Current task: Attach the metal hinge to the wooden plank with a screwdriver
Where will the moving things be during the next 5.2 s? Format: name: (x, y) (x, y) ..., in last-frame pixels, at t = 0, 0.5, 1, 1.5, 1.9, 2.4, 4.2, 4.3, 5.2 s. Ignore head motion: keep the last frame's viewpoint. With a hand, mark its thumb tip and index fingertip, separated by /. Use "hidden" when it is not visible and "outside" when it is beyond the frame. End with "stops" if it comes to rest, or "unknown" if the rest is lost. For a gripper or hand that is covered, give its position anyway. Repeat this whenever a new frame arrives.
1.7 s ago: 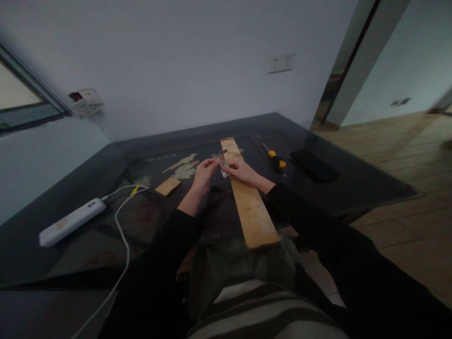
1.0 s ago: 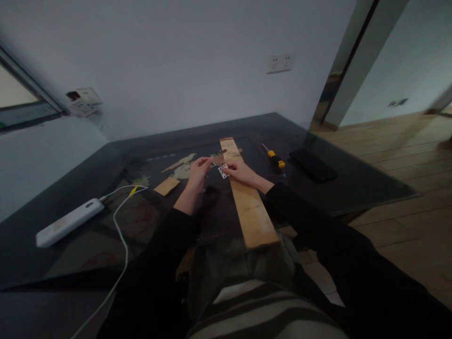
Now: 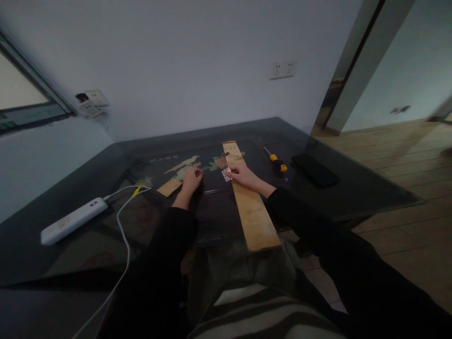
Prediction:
metal hinge: (227, 174) (227, 174) (226, 173) (193, 179) (177, 188) (160, 204) stops
small wooden piece: (169, 187) (169, 187) (169, 187) (169, 187) (169, 187) (169, 187) (180, 177) (180, 171) (177, 173)
bunch of metal screws: (201, 173) (201, 173) (191, 184) (178, 200) (178, 200) (178, 193) (172, 193) stops
left hand: (199, 176)/(203, 174) (200, 175)/(203, 174) (193, 185)/(195, 185) (183, 180)/(187, 183) (180, 180)/(182, 183) (166, 195)/(166, 197) (180, 180)/(187, 175) (180, 179)/(186, 175) (187, 195)/(188, 195)
right hand: (224, 172)/(229, 179) (224, 172)/(229, 179) (223, 173)/(228, 179) (194, 180)/(203, 182) (178, 184)/(184, 190) (193, 190)/(186, 192) (179, 203)/(173, 191) (189, 187)/(185, 179) (271, 164)/(267, 162)

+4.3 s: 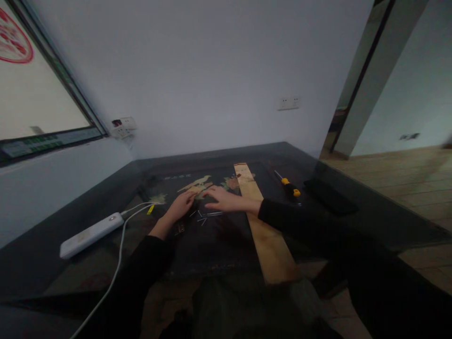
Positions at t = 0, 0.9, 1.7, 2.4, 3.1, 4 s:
long wooden plank: (259, 223) (259, 223) (259, 223) (260, 217) (248, 214) (220, 206)
yellow and black screwdriver: (287, 184) (284, 183) (214, 190) (175, 198) (174, 199) (176, 204)
left hand: (195, 198)/(201, 195) (202, 216)/(203, 215) (212, 186)/(222, 189) (177, 199)/(178, 202) (175, 203)/(175, 194) (180, 198)/(182, 193)
right hand: (206, 207)/(202, 200) (284, 188)/(280, 186) (216, 210)/(209, 192) (283, 265)/(274, 227) (260, 289)/(250, 236) (221, 265)/(217, 225)

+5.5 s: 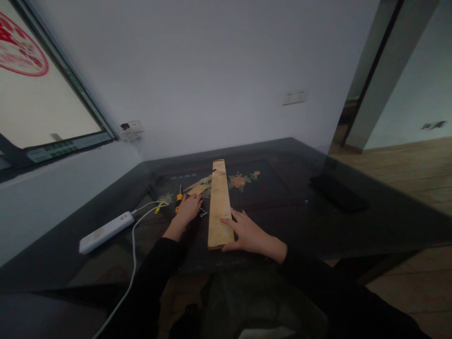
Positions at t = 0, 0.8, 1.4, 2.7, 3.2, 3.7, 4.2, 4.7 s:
left hand: (201, 201)/(203, 197) (204, 215)/(207, 212) (198, 207)/(204, 205) (204, 207)/(205, 205) (200, 206)/(204, 205) (200, 205)/(203, 204) (199, 205)/(203, 204) (198, 203)/(201, 201)
right hand: (220, 256)/(221, 220) (220, 255)/(220, 220) (217, 254)/(219, 219) (216, 253)/(218, 219) (214, 254)/(216, 219) (210, 259)/(213, 222) (205, 254)/(210, 223) (207, 256)/(210, 225)

